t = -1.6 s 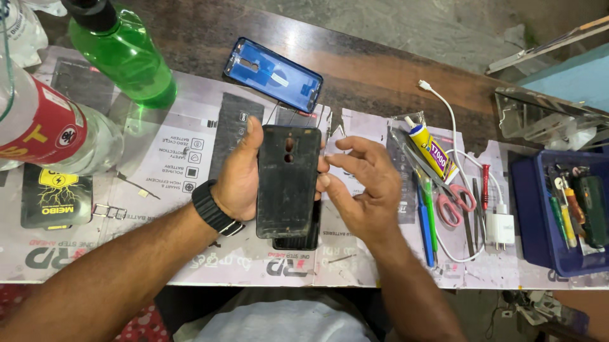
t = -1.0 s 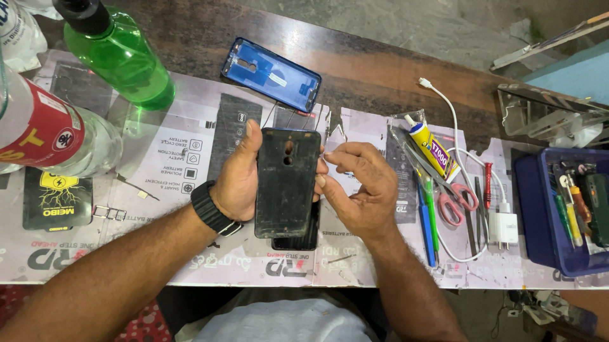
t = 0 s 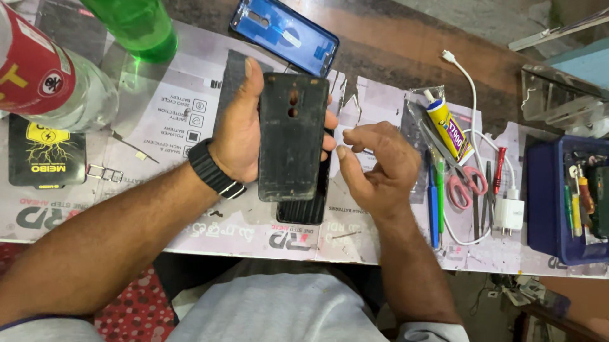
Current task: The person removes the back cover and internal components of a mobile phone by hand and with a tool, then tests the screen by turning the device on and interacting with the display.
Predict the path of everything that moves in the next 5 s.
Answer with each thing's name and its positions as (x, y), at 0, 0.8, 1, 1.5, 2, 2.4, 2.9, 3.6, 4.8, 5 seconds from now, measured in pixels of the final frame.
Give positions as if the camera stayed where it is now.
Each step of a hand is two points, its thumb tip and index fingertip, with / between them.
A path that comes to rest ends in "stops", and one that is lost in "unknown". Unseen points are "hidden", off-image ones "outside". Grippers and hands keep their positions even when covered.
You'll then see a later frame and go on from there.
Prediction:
black phone back cover: (292, 137) (276, 126) (275, 121) (280, 131) (307, 151) (354, 176) (338, 198) (340, 241) stops
black smartphone: (304, 206) (308, 183) (305, 181) (285, 172) (264, 163) stops
left hand: (241, 60)/(324, 93) (236, 49)/(311, 70) (229, 43)/(311, 69) (233, 53)/(316, 99) (268, 97)/(340, 110) (318, 154)/(345, 147) (320, 159)/(340, 145) (359, 226)/(373, 209) (355, 279)/(364, 273) (347, 324)/(359, 312)
right hand: (343, 147)/(350, 137) (278, 206)/(321, 148) (283, 206)/(321, 149) (250, 177)/(267, 151) (323, 198)/(313, 190) (354, 211)/(348, 205) (352, 231)/(352, 218) (366, 244)/(375, 227) (379, 254)/(367, 244) (351, 267)/(348, 262)

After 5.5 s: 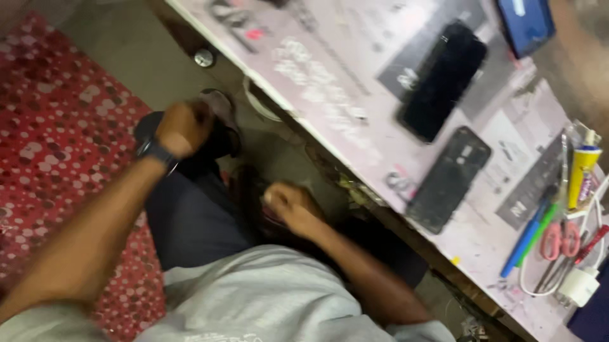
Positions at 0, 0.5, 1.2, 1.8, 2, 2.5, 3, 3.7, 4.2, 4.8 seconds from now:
black smartphone: (442, 82) (442, 82) (442, 82) (442, 82) (442, 82) (442, 82) (442, 82) (442, 82) (323, 67) (346, 103)
left hand: (212, 117)/(211, 114) (200, 80)/(199, 75) (205, 72)/(202, 68) (237, 74)/(234, 71) (234, 94)/(231, 91) (245, 116)/(241, 115) (151, 54)/(144, 57) (200, 238)/(185, 237) (377, 160)/(384, 126) (425, 215)/(402, 211)
right hand: (270, 197)/(271, 201) (264, 113)/(261, 115) (270, 116)/(267, 114) (259, 105)/(256, 103) (258, 103)/(255, 101) (262, 119)/(258, 115) (266, 136)/(258, 132) (305, 213)/(309, 242) (489, 182)/(493, 213) (483, 204)/(484, 234)

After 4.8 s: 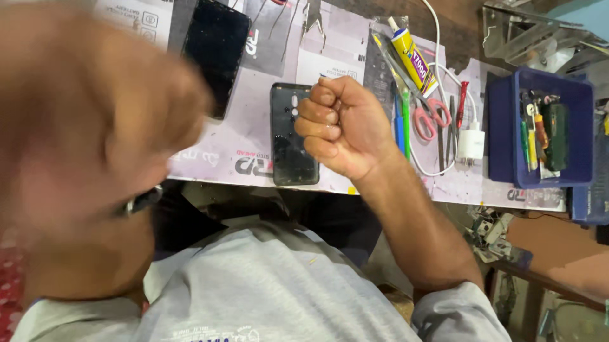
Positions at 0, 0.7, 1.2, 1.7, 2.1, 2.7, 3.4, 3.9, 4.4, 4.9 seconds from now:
black smartphone: (211, 59) (211, 59) (211, 59) (211, 59) (203, 52) (162, 35) (171, 49) stops
left hand: (261, 98)/(241, 104) (209, 136)/(188, 154) (209, 137)/(190, 154) (269, 120)/(253, 102) (228, 99)/(178, 55) (180, 80)/(119, 28) (267, 124)/(262, 103) (259, 118)/(260, 100) (306, 131)/(310, 137) (288, 303)/(344, 237)
right hand: (325, 79)/(336, 101) (314, 95)/(330, 128) (350, 108)/(362, 149) (354, 97)/(366, 143) (324, 124)/(311, 143) (321, 143)/(312, 134) (309, 144)/(314, 136) (320, 151)/(314, 145) (298, 177)/(299, 113) (273, 190)/(281, 142)

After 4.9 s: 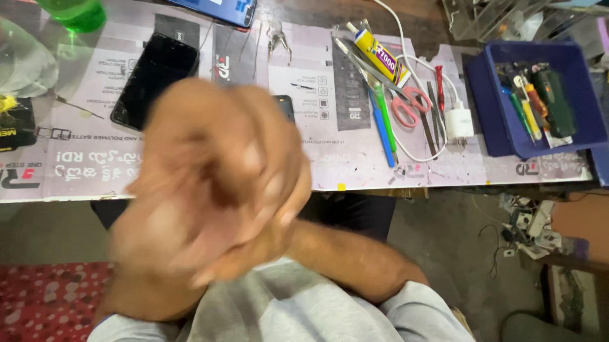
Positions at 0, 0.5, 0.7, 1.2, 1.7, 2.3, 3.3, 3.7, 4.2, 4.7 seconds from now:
black phone back cover: (284, 108) (284, 108) (284, 108) (284, 108) (284, 108) (284, 108) (223, 73) (226, 48) outside outside
black smartphone: (155, 82) (155, 82) (155, 82) (152, 64) (154, 70) (164, 10) (150, 29) stops
left hand: (157, 215)/(245, 172) (251, 141)/(248, 133) (253, 136)/(237, 123) (199, 97)/(167, 70) (164, 99)/(125, 71) (178, 28)/outside (237, 76)/(233, 68) (238, 66)/(283, 77) (260, 53)/(302, 69) (252, 52)/(296, 69)
right hand: (240, 181)/(248, 141) (274, 162)/(275, 146) (288, 150)/(292, 133) (293, 145)/(295, 128) (293, 146)/(296, 129) (294, 143)/(297, 127) (297, 134)/(300, 117) (299, 124)/(303, 107) (370, 130)/(377, 121) (375, 133)/(381, 122)

